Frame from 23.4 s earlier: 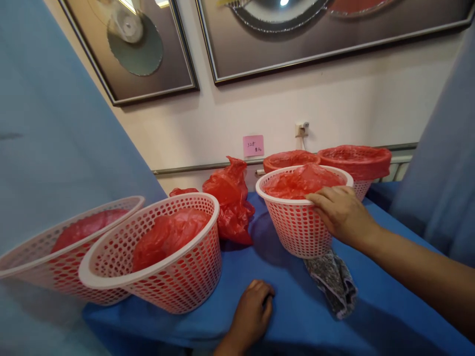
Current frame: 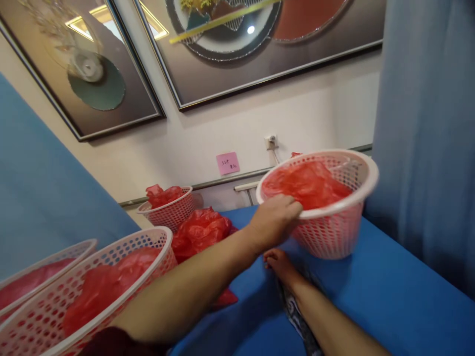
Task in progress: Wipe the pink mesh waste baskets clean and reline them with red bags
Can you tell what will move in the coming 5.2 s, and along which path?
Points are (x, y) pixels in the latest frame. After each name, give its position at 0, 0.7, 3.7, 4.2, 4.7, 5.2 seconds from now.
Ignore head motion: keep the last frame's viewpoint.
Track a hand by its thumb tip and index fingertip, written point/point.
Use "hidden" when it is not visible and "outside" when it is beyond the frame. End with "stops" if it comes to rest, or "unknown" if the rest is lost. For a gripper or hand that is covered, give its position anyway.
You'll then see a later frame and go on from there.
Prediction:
pink mesh basket with red bag: (321, 203) (220, 200) (218, 214) stops
pink mesh basket with red bag: hidden (316, 182) hidden hidden (2, 128) outside
pink mesh basket with red bag: (100, 295) (100, 295) (100, 295) (100, 295) (100, 295) outside
pink mesh basket with pink bag: (37, 279) (37, 279) (45, 318) (70, 281) (81, 275) (81, 275)
left hand: (301, 219)/(294, 219) (223, 199)/(222, 197) (61, 307)/(66, 308) (67, 280)/(71, 264) unknown
right hand: (260, 253)/(261, 250) (262, 265)/(258, 264) unknown

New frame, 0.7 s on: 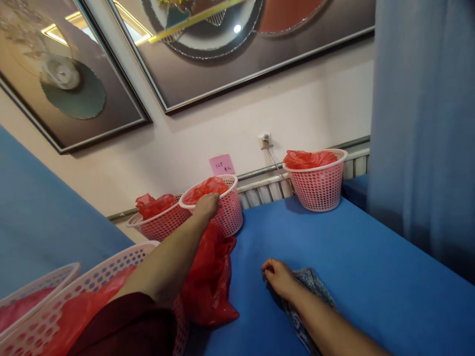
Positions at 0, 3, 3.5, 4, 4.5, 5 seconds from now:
pink mesh basket with red bag: (217, 206) (215, 221) stops
pink mesh basket with red bag: (315, 180) hidden hidden outside hidden outside
pink mesh basket with red bag: (89, 309) (89, 309) (89, 309) (89, 309) outside outside
pink mesh basket with pink bag: (31, 302) outside (52, 312) (64, 304) stops
left hand: (219, 205)/(218, 203) (40, 345)/(48, 344) (45, 313)/(51, 293) unknown

